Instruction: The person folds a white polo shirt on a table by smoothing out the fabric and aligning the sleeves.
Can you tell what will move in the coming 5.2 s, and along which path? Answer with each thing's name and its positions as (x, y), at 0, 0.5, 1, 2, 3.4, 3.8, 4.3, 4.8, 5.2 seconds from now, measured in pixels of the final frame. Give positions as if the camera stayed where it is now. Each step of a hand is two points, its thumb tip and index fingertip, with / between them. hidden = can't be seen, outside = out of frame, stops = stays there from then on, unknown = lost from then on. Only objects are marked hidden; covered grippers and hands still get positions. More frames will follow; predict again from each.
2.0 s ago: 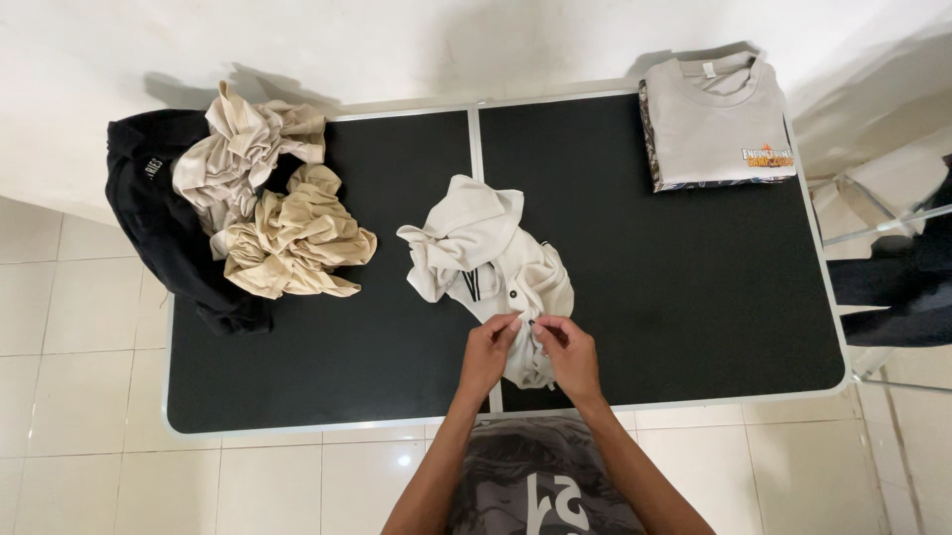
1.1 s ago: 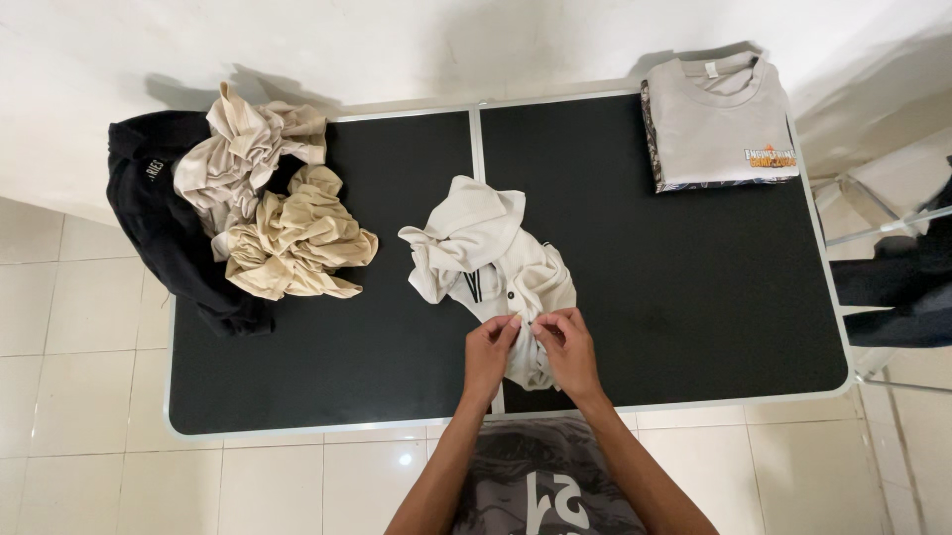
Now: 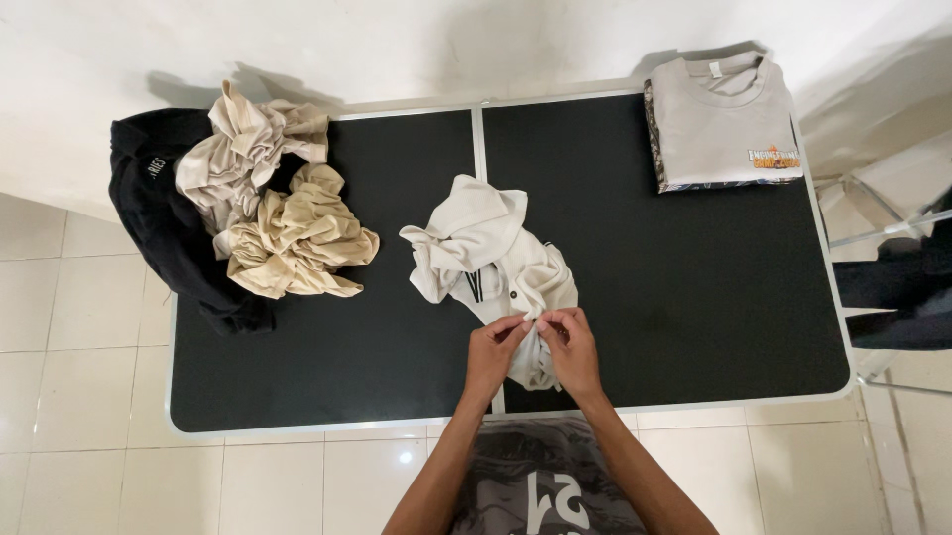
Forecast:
left hand: (529, 325)/(530, 319) (525, 327)/(532, 316) (518, 320)/(524, 317) (525, 320)/(518, 308) (520, 322)/(527, 323) (514, 317)/(510, 308) (514, 330)/(502, 299) (520, 343)/(518, 331) (541, 337)/(521, 303)
right hand: (540, 324)/(541, 321) (541, 318)/(539, 309) (526, 332)/(528, 307) (537, 322)/(537, 320) (539, 318)/(537, 311) (530, 330)/(520, 326) (555, 318)/(574, 278) (575, 281)/(578, 288) (560, 288)/(554, 270)

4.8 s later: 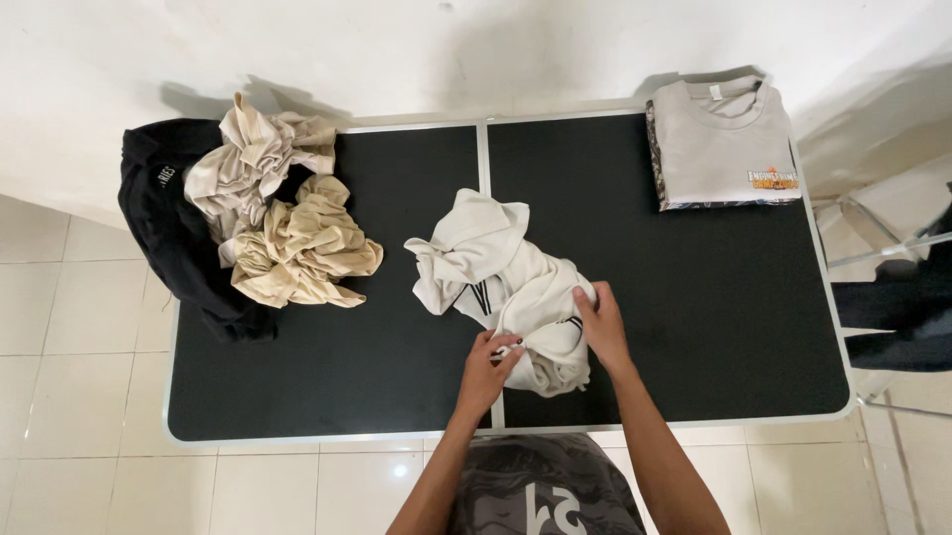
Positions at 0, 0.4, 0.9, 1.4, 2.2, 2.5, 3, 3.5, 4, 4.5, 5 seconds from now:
white polo shirt with black trim: (510, 284) (504, 277) (503, 277) (499, 275) (504, 270) (502, 265) (495, 271) (496, 276) (544, 278) (504, 280) (506, 280)
left hand: (521, 350)/(520, 338) (542, 344)/(523, 310) (491, 298)/(502, 300) (465, 292)/(471, 289) (496, 294)/(481, 273) (551, 348)/(539, 289) (501, 326)/(493, 299) (499, 330)/(500, 322) (510, 309)/(506, 299) (428, 304)/(418, 286) (451, 318)/(427, 284)
right hand: (576, 289)/(579, 296) (562, 296)/(556, 278) (567, 310)/(569, 287) (525, 361)/(534, 317) (580, 310)/(572, 299) (552, 330)/(545, 312) (549, 322)/(550, 297) (553, 299)/(552, 277) (608, 259)/(626, 238) (598, 258)/(618, 236) (574, 250)/(574, 243)

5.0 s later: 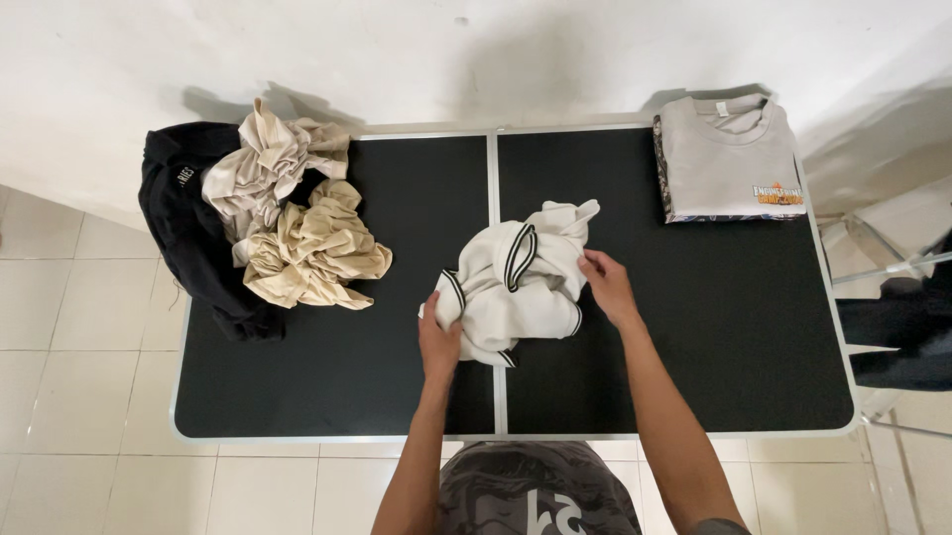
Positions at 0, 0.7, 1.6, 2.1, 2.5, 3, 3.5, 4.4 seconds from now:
white polo shirt with black trim: (513, 288) (510, 287) (520, 281) (519, 279) (521, 277) (523, 271) (526, 272) (533, 280)
left hand: (458, 323)/(435, 290) (452, 293)/(436, 274) (504, 359)/(513, 346) (483, 323)/(493, 296) (491, 282)/(480, 259) (496, 296)/(489, 282) (515, 344)/(526, 333) (487, 218)/(483, 214)
right hand: (580, 260)/(580, 254) (585, 299)/(610, 269) (630, 192)/(632, 183) (620, 255)/(640, 258) (622, 282)/(625, 284) (659, 269)/(704, 269) (670, 262)/(671, 257) (652, 340)/(650, 332)

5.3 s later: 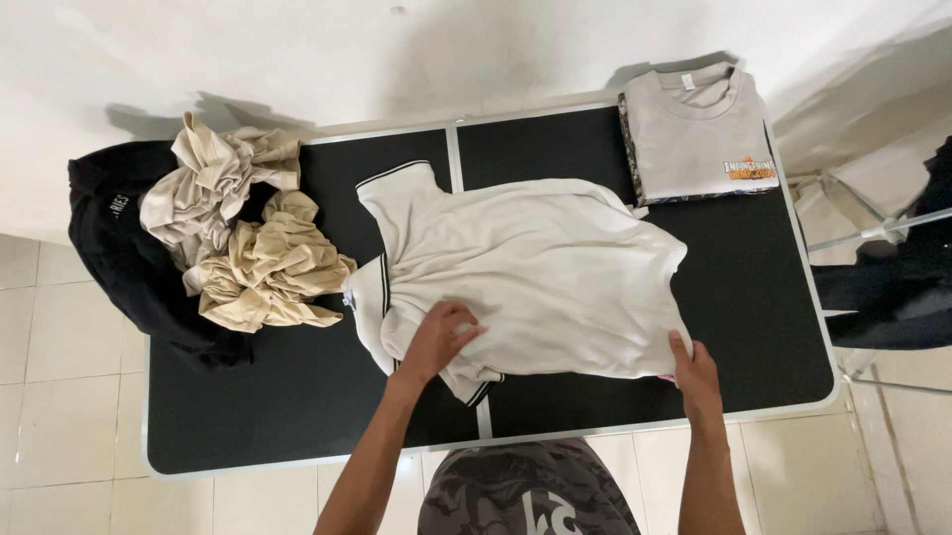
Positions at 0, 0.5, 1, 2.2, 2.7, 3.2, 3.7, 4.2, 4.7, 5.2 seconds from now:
white polo shirt with black trim: (518, 282) (520, 290) (517, 291) (507, 294) (509, 294) (514, 295) (518, 314) (511, 326) (514, 326) (509, 316)
left hand: (482, 332)/(473, 321) (476, 403)/(474, 384) (390, 340)/(377, 335) (418, 393)/(415, 409) (426, 387)/(410, 390) (421, 359)/(430, 377) (384, 404)/(396, 408) (373, 426)/(351, 436) (417, 300)/(411, 289) (401, 269)/(388, 254)
right hand: (672, 333)/(671, 345) (673, 344)/(679, 333) (690, 352)/(702, 351) (673, 354)/(685, 358) (672, 358)/(690, 353) (686, 348)/(691, 350) (700, 359)/(708, 358) (692, 353)/(707, 344) (639, 229)/(657, 201) (637, 189)/(641, 185)

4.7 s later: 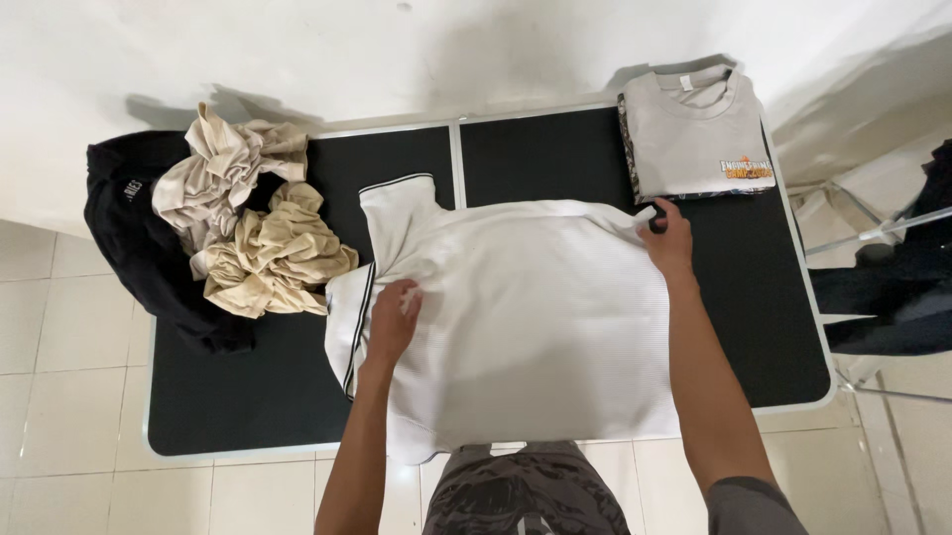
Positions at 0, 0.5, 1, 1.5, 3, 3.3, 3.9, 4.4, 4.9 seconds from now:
white polo shirt with black trim: (513, 322) (509, 313) (493, 306) (493, 307) (496, 288) (492, 290) (489, 294) (480, 284) (480, 286)
left hand: (419, 294)/(413, 283) (403, 263)/(391, 249) (384, 251)/(372, 239) (379, 216)/(358, 197) (438, 196)/(437, 172) (446, 200)/(438, 182) (473, 219)/(459, 193) (582, 226)/(589, 214) (592, 242)/(593, 237)
right hand: (639, 231)/(657, 203) (638, 191)/(642, 188) (610, 192)/(618, 175) (585, 202)/(593, 184) (602, 169)/(610, 147) (599, 191)/(608, 177) (612, 245)/(627, 227) (590, 241)/(591, 228) (627, 259)/(633, 253)

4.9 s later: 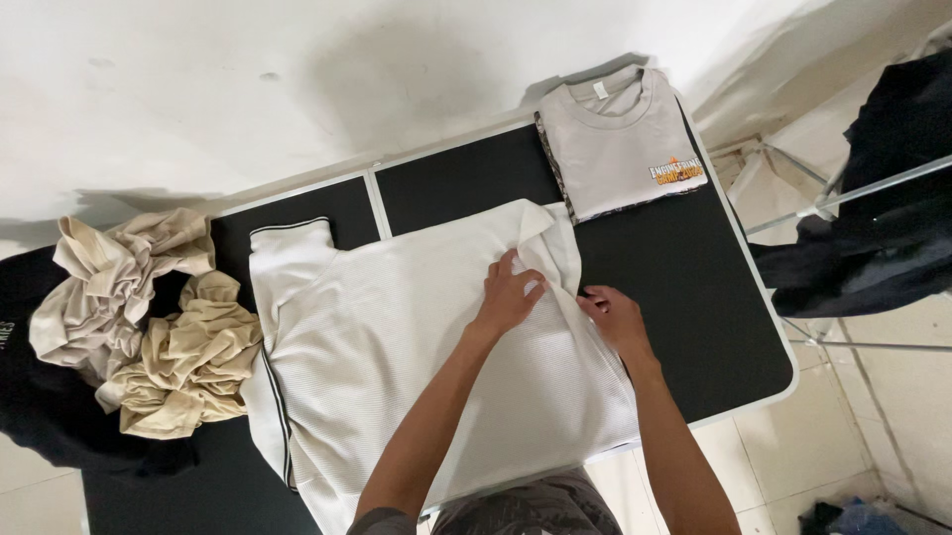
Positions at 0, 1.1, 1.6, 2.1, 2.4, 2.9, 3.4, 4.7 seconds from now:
left hand: (543, 290)/(543, 282) (513, 342)/(499, 308) (498, 372)/(485, 339) (499, 372)/(485, 340) (499, 373)/(485, 340) (497, 377)/(487, 348) (378, 468)/(367, 452) (249, 457)/(234, 457)
right hand: (582, 301)/(588, 290) (606, 346)/(611, 341) (606, 355)/(615, 354) (616, 404)/(628, 393) (636, 425)/(651, 418) (639, 441)/(652, 438) (650, 438)/(659, 447) (548, 391)/(567, 360)

